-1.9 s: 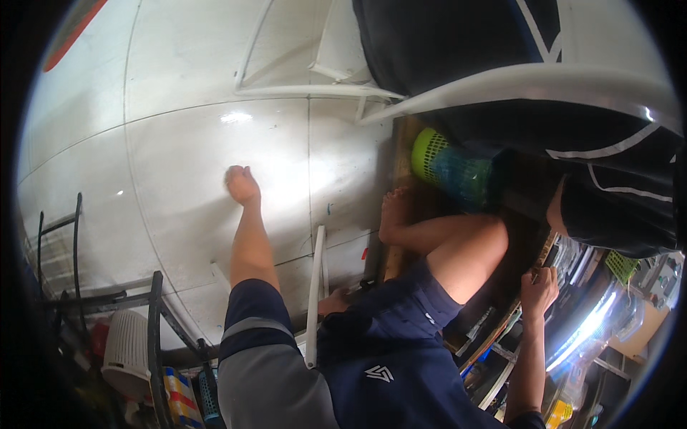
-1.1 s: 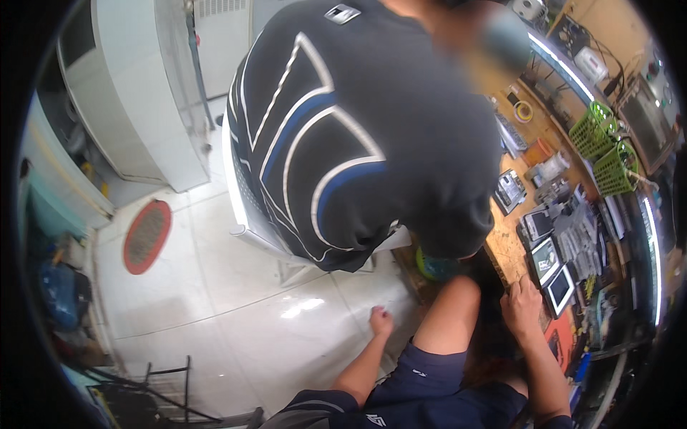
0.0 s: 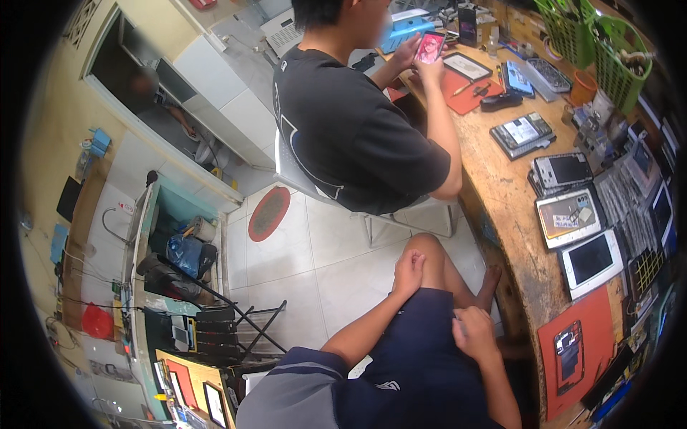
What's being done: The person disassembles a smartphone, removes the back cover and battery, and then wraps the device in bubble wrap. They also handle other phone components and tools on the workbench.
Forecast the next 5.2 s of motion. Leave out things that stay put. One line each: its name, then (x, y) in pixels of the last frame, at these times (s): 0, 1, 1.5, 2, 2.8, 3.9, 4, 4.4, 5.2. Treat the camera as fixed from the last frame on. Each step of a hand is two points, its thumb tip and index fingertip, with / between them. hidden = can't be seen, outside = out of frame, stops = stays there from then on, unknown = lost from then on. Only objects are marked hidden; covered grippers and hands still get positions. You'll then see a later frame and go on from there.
tiny phone component: hidden hidden hidden hidden (511, 304) (527, 318) (528, 317) (530, 320) (532, 325)
left hand: (424, 256)/(420, 255) (421, 254)/(418, 254) (463, 280)/(463, 281) (501, 288)/(504, 286) (503, 299)/(509, 302) (523, 317)/(529, 317) (524, 317)/(529, 317) (526, 320)/(529, 320) (527, 328)/(527, 326)
right hand: (461, 323)/(462, 314) (467, 326)/(471, 320) (469, 336)/(472, 336) (518, 327)/(528, 322) (516, 318)/(520, 313) (526, 325)/(531, 325) (526, 325)/(531, 324) (529, 327)/(534, 329) (532, 331)/(533, 331)

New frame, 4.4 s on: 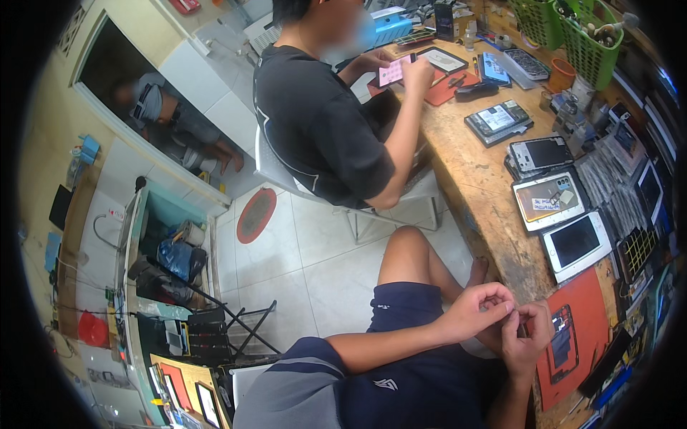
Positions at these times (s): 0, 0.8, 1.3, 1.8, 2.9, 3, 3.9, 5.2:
left hand: (511, 306)/(514, 306) (512, 315)/(513, 313) (505, 311)/(513, 293) (502, 303)/(509, 293) (503, 305)/(511, 291) (504, 306)/(511, 291) (506, 309)/(514, 295) (491, 313)/(503, 294)
right hand: (514, 314)/(519, 315) (518, 317)/(519, 317) (512, 314)/(517, 313) (506, 312)/(509, 310) (506, 315)/(511, 313) (506, 315)/(510, 313) (508, 317)/(512, 317) (499, 316)/(508, 314)

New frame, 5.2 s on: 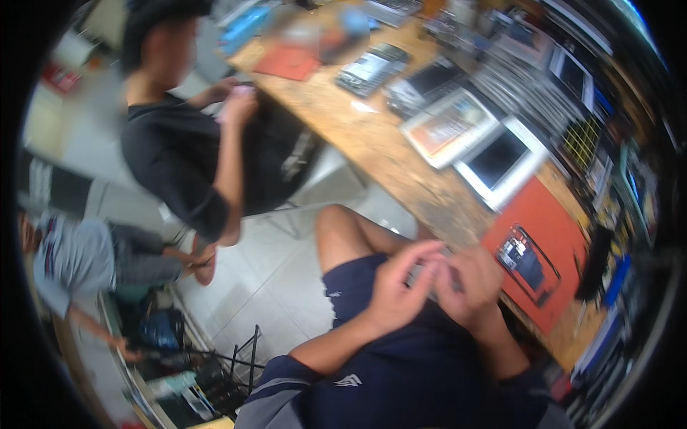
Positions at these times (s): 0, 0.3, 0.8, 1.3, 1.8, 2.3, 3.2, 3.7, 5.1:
tiny phone component: hidden (425, 259) (427, 258) (437, 267) (476, 271) (506, 273) (504, 274) hidden hidden
left hand: (433, 265)/(438, 242) (416, 257)/(421, 237) (418, 255)/(418, 235) (412, 257)/(420, 246) (463, 265)/(469, 261) (488, 266)/(497, 268) (486, 266)/(499, 268) outside (302, 346)/(291, 328)
right hand: (443, 266)/(450, 261) (430, 266)/(438, 258) (433, 267)/(440, 256) (442, 273)/(449, 264) (517, 281)/(520, 276) (512, 283)/(514, 275) (509, 287)/(514, 280) (526, 316)/(532, 310) (459, 324)/(459, 309)

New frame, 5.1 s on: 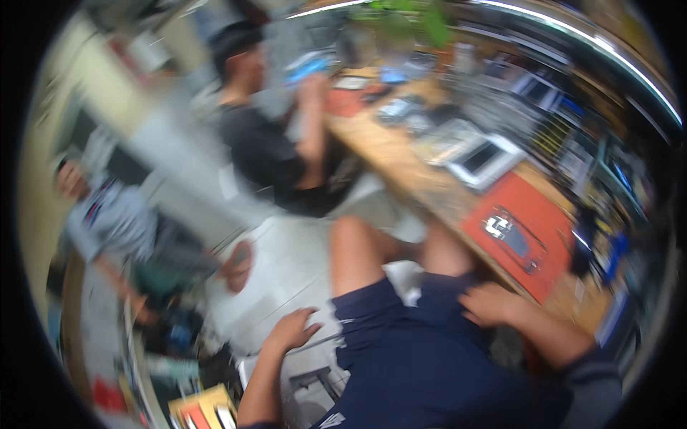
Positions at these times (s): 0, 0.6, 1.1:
left hand: (319, 327)/(313, 311) (320, 321)/(316, 299) (335, 325)/(330, 302)

